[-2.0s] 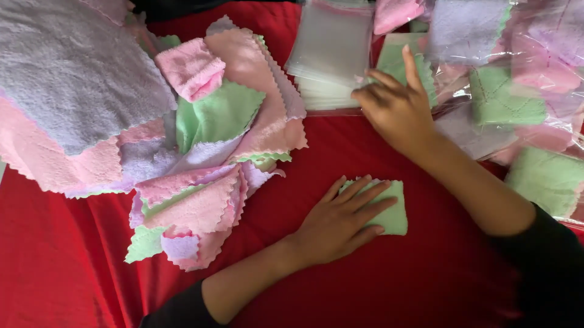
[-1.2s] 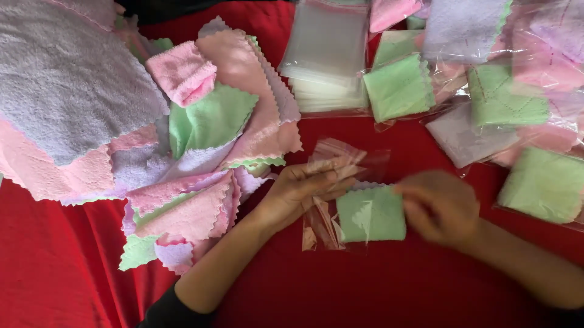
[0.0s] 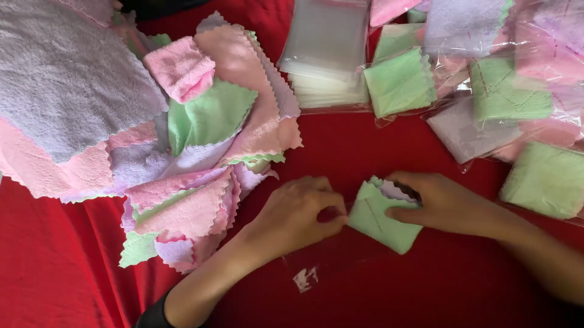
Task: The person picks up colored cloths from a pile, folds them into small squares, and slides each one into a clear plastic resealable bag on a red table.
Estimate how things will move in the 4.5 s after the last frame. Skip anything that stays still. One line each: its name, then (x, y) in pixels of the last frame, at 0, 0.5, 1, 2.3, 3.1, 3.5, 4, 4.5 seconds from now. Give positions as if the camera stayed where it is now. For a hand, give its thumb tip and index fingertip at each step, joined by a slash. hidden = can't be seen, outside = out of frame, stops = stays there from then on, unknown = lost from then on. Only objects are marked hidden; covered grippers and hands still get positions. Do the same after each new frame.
green and lavender cloth: (386, 215) (438, 159) (402, 174) (387, 217) (381, 167) (366, 170) (370, 173) (376, 175)
clear plastic bag: (324, 251) (353, 205) (350, 217) (373, 216) (344, 154) (335, 152) (347, 154) (350, 156)
left hand: (343, 221)/(340, 217) (353, 200)/(335, 203) (356, 199)/(345, 210) (368, 223)/(368, 184) (336, 193)/(348, 174) (360, 189)/(357, 172) (357, 186)/(358, 171) (372, 205)/(368, 196)
right hand: (388, 214)/(379, 197) (444, 167)/(459, 147) (412, 182)/(408, 155) (378, 222)/(388, 199) (399, 161)/(384, 153) (378, 176)/(373, 166) (374, 182)/(373, 163) (382, 184)/(384, 169)

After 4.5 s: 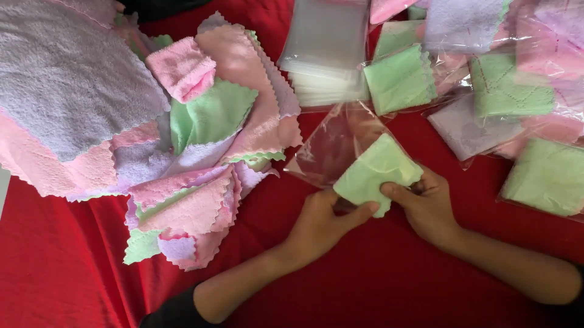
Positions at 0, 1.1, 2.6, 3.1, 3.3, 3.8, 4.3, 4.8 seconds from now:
green and lavender cloth: (377, 174) (359, 224) (380, 202) (381, 201) (379, 199) (373, 213) (373, 210) (368, 224)
clear plastic bag: (351, 155) (356, 229) (386, 193) (386, 192) (384, 187) (381, 189) (377, 184) (374, 210)
left hand: (373, 204)/(369, 195) (367, 214)/(360, 184) (362, 198)/(356, 181) (358, 194)/(357, 190) (358, 195)/(349, 197) (352, 189)/(347, 192) (353, 188)/(345, 187) (372, 222)/(374, 213)
right hand: (383, 183)/(386, 167) (376, 213)/(361, 203) (407, 194)/(385, 188) (401, 191)/(387, 186) (409, 198)/(380, 163) (407, 185)/(411, 208) (401, 177)/(388, 190) (440, 191)/(426, 171)

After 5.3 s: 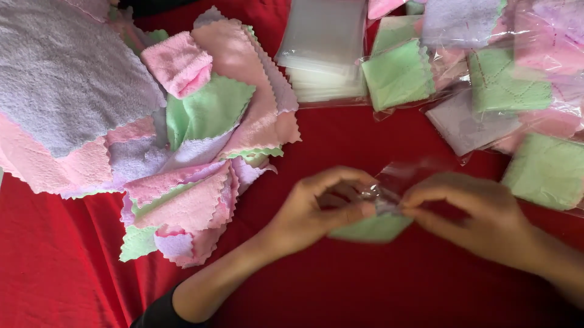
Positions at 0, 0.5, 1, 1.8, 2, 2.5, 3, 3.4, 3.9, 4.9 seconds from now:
green and lavender cloth: (372, 225) (366, 188) (360, 188) (367, 196) (360, 195) (362, 191) (370, 194) (499, 81) outside outside
clear plastic bag: (383, 204) (375, 178) (375, 163) (371, 170) (359, 174) (351, 168) (357, 174) (507, 81) outside outside
left hand: (371, 211)/(373, 187) (347, 179)/(334, 180) (351, 179)/(345, 177) (346, 174)/(341, 189) (346, 179)/(335, 175) (363, 202)/(353, 156) (368, 209)/(361, 163) (373, 216)/(356, 161) (363, 205)/(348, 159) (234, 112)/(226, 119)
right hand: (410, 215)/(407, 206) (409, 185)/(392, 130) (391, 180)/(393, 176) (394, 171)/(384, 157) (390, 171)/(397, 120) (360, 201)/(352, 154) (378, 190)/(377, 178) outside/(549, 98) (393, 174)/(386, 153) (362, 221)/(343, 195)

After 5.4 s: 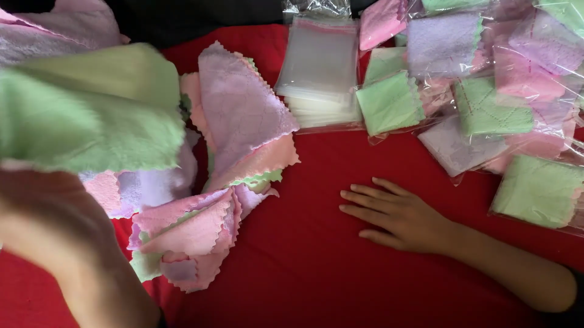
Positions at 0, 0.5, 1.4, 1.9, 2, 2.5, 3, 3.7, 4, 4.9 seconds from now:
pink and green cloth: (91, 109) (334, 239) (390, 254) (395, 252) (402, 243) (369, 206) (362, 206) (386, 204) (396, 200) (391, 201)
left hand: outside/(1, 161) (369, 309)/(378, 291) (327, 267)/(348, 265) (345, 251)/(334, 246) (323, 239)/(322, 233) (324, 190)/(323, 160) (326, 195)/(310, 157) (354, 193)/(343, 181) (387, 183)/(377, 167) (376, 202)/(369, 161)
right hand: (361, 233)/(341, 206) (409, 152)/(376, 151) (425, 210)/(423, 184) (419, 169)/(424, 171) (430, 162)/(436, 162) (405, 178)/(398, 153) (376, 206)/(374, 163) (407, 184)/(396, 152) (421, 172)/(410, 145) (380, 208)/(381, 165)

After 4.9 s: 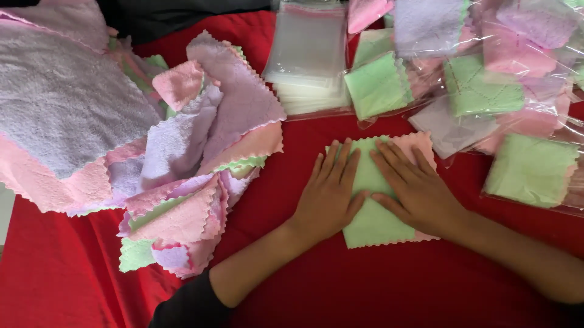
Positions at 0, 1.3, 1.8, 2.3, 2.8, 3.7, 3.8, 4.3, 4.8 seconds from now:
pink and green cloth: (383, 190) (369, 201) (369, 198) (357, 197) (341, 200) (340, 202) (340, 202) (339, 204) (353, 220)
left hand: (367, 190)/(359, 149) (335, 216)/(327, 183) (370, 219)/(360, 175) (337, 170)/(341, 157) (318, 157)/(311, 155) (338, 185)/(356, 167) (346, 194)/(358, 165) (349, 228)/(358, 191) (324, 235)/(354, 234)
right hand: (373, 197)/(373, 154) (404, 171)/(414, 155) (401, 195)/(431, 200) (359, 187)/(365, 190) (341, 238)/(334, 217) (377, 249)/(346, 231) (376, 258)/(345, 241) (385, 237)/(358, 228) (386, 244)/(371, 235)

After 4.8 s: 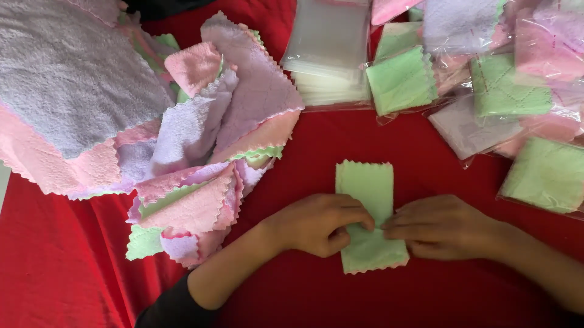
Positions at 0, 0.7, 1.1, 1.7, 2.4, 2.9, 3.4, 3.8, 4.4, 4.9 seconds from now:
pink and green cloth: (370, 217) (368, 193) stops
clear plastic bag: hidden hidden hidden (325, 37) (337, 144) (338, 151) (338, 145) (343, 147) (375, 144) (375, 160)
bagged folded pink cloth: (393, 9) (393, 9) (393, 9) (393, 9) (393, 9) (393, 9) outside (384, 3) outside outside
left hand: (340, 230)/(371, 231) (350, 182)/(342, 170) (377, 213)/(389, 183) (379, 212)/(394, 182) (290, 129)/(337, 130) (315, 140)/(339, 134) (324, 145)/(338, 129) (325, 146)/(343, 128) (348, 177)/(366, 168) (352, 198)/(359, 165)
right hand: (402, 242)/(388, 233) (393, 197)/(400, 189) (395, 190)/(402, 189) (345, 88)/(342, 57) (360, 172)/(357, 163) (372, 138)/(384, 108) (394, 19)/(403, 0) (375, 31)/(379, 10) (400, 146)/(393, 142) (407, 170)/(408, 160)

